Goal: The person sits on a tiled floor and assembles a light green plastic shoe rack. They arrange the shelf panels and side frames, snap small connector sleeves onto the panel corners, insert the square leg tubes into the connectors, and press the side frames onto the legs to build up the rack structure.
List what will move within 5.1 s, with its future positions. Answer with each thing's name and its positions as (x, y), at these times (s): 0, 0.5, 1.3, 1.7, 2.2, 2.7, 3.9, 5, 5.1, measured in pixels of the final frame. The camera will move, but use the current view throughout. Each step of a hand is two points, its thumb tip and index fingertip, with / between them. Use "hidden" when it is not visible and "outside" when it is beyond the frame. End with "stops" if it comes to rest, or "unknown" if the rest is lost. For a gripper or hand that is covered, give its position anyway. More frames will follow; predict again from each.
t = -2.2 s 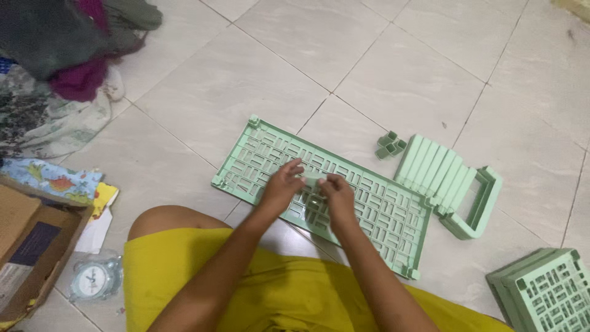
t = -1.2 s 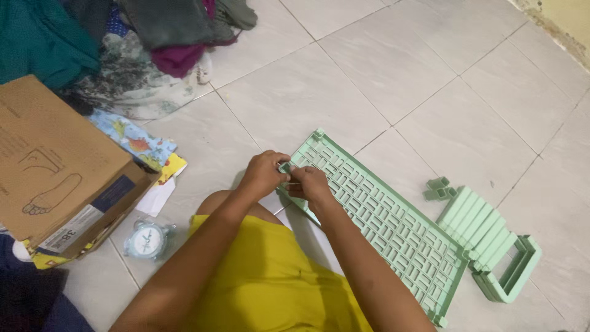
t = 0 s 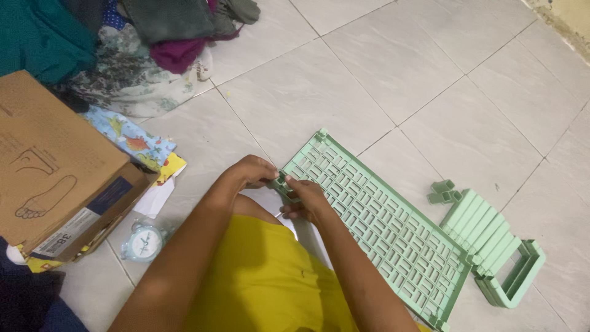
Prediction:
short green connector sleeve: (439, 197) (439, 197) (439, 197) (439, 197) (445, 205) (433, 201) (346, 144) (337, 131) (337, 130)
left hand: (277, 174)/(276, 173) (276, 174)/(275, 174) (286, 171)/(283, 165) (351, 196)/(351, 178) (406, 239)/(403, 225) (407, 229)/(406, 212) (350, 135)/(349, 129) (335, 123)/(336, 121) (335, 122)/(335, 123)
right hand: (289, 176)/(291, 187) (286, 177)/(287, 192) (294, 177)/(295, 187) (385, 197)/(385, 198) (452, 219)/(464, 207) (453, 206)/(453, 206) (364, 138)/(356, 146) (344, 126)/(345, 134) (344, 126)/(345, 133)

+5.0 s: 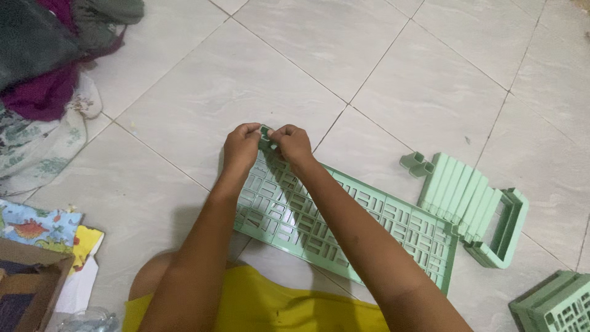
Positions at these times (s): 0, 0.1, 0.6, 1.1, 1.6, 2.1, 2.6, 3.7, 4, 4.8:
short green connector sleeve: (422, 170) (422, 170) (422, 170) (422, 170) (418, 170) (417, 184) (434, 269) (453, 314) (453, 315) (447, 308)
left hand: (257, 131)/(259, 126) (257, 129)/(259, 128) (257, 128)/(260, 131) (272, 131)/(261, 115) (344, 189)/(347, 173) (378, 224)/(379, 207) (435, 271)/(431, 267) (455, 311)/(451, 309) (456, 312)/(450, 307) (446, 307)/(435, 296)
right hand: (269, 130)/(273, 138) (269, 130)/(274, 137) (268, 129)/(274, 139) (304, 141)/(312, 139) (426, 166)/(428, 165) (432, 187)/(429, 187) (451, 273)/(448, 278) (465, 313)/(464, 314) (463, 311)/(459, 311) (457, 310)/(452, 297)

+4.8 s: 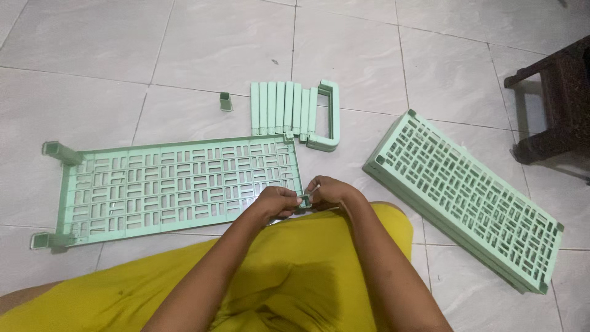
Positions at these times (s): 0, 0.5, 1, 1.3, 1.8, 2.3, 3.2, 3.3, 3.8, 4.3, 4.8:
short green connector sleeve: (304, 202) (298, 206) (269, 216) stops
short green connector sleeve: (225, 101) (225, 101) (225, 101) (225, 101) (229, 104) (265, 122) (267, 135) stops
left hand: (300, 201)/(296, 199) (293, 205)/(291, 204) (245, 172)/(241, 169) (238, 128)/(228, 112) (236, 107)/(229, 102) (252, 120)/(252, 119) (262, 131)/(260, 133) (261, 131)/(261, 133) (261, 133)/(260, 135) (260, 136)/(258, 136) (245, 139)/(241, 134)
right hand: (312, 199)/(309, 192) (305, 203)/(301, 196) (267, 184)/(271, 182) (263, 145)/(263, 146) (273, 138)/(273, 140) (276, 118)/(272, 121) (270, 132)/(271, 136) (271, 132)/(272, 137) (271, 131)/(271, 138) (271, 133)/(272, 138) (269, 135)/(271, 132)

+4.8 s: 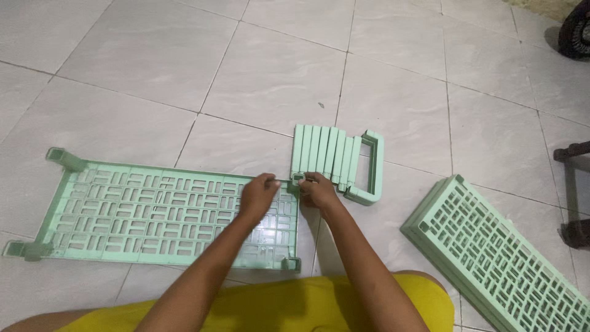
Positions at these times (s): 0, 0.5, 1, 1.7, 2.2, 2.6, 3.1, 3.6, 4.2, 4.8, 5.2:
light green lattice shelf panel: (173, 215) (173, 227) (168, 236) (135, 201) (144, 204) (162, 211) (162, 212) (162, 180) stops
light green lattice shelf panel: (502, 258) (502, 258) (502, 258) (502, 258) (502, 258) (502, 258) (502, 258) (502, 258) (502, 258) (494, 260) (485, 256)
short green connector sleeve: (20, 249) (20, 249) (6, 281) (42, 209) hidden hidden hidden hidden hidden hidden hidden
short green connector sleeve: (64, 159) (64, 159) (27, 175) outside outside (27, 266) hidden hidden hidden hidden hidden
short green connector sleeve: (292, 265) (292, 265) (290, 301) (275, 240) (292, 242) hidden hidden hidden hidden hidden hidden
short green connector sleeve: (297, 180) (298, 198) (303, 207) (293, 218) (288, 239) (285, 252) hidden hidden hidden hidden hidden
left hand: (277, 183)/(273, 176) (190, 191)/(195, 187) (184, 189)/(187, 190) (142, 184)/(149, 174) (148, 218)/(156, 210) (162, 249)/(172, 246) (193, 250)/(188, 240) (331, 230)/(329, 223) (399, 217)/(385, 205) (413, 223)/(402, 217) (399, 218)/(398, 218)
right hand: (302, 180)/(303, 176) (303, 190)/(299, 190) (305, 190)/(309, 201) (296, 204)/(298, 192) (298, 231)/(298, 219) (294, 248)/(295, 243) (296, 245)/(296, 236) (390, 234)/(388, 224) (477, 277)/(472, 270) (524, 327)/(507, 316) (522, 322)/(504, 316)

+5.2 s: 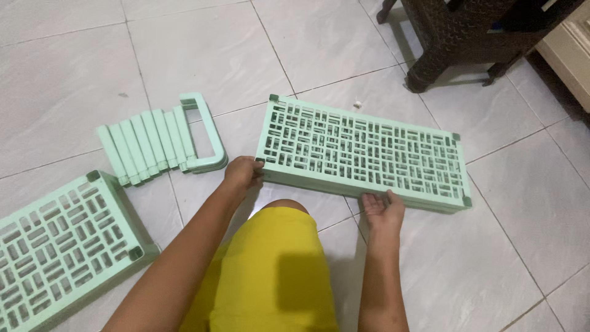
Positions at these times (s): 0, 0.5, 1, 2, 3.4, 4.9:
light green lattice shelf panel: (363, 150) (342, 147) (329, 153) (329, 153) (196, 169) (222, 164)
left hand: (260, 163)/(261, 162) (238, 161)/(240, 154) (221, 168)/(225, 162) (217, 168)/(223, 162) (31, 253)/(39, 239) (75, 207)/(78, 197)
right hand: (392, 191)/(385, 192) (380, 196)/(377, 194) (444, 176)/(442, 178) (432, 162)/(426, 169) (338, 142)/(338, 138) (360, 148)/(355, 151)

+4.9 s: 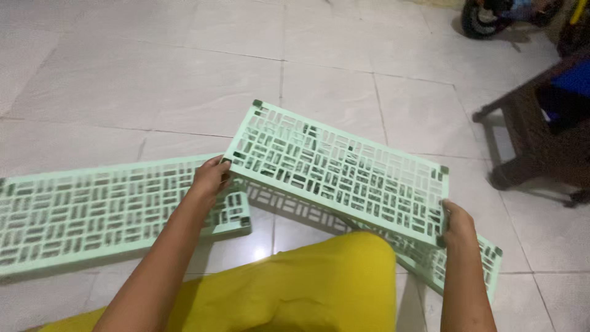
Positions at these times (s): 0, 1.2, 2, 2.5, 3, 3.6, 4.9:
light green lattice shelf panel: (337, 171) (401, 201) (408, 201) stops
light green square leg tube: (295, 144) (295, 144) (305, 144) (307, 151) (305, 142) (262, 143) (255, 156)
left hand: (228, 163)/(229, 157) (304, 180)/(302, 177) (247, 166)/(247, 153) (246, 170)/(238, 141) (244, 173)/(237, 148) (241, 173)/(238, 158) (239, 171)/(240, 156)
right hand: (446, 202)/(439, 204) (431, 203)/(440, 200) (300, 153)/(302, 143) (302, 159)/(312, 149) (301, 153)/(310, 147) (250, 158)/(251, 142) (240, 162)/(248, 152)

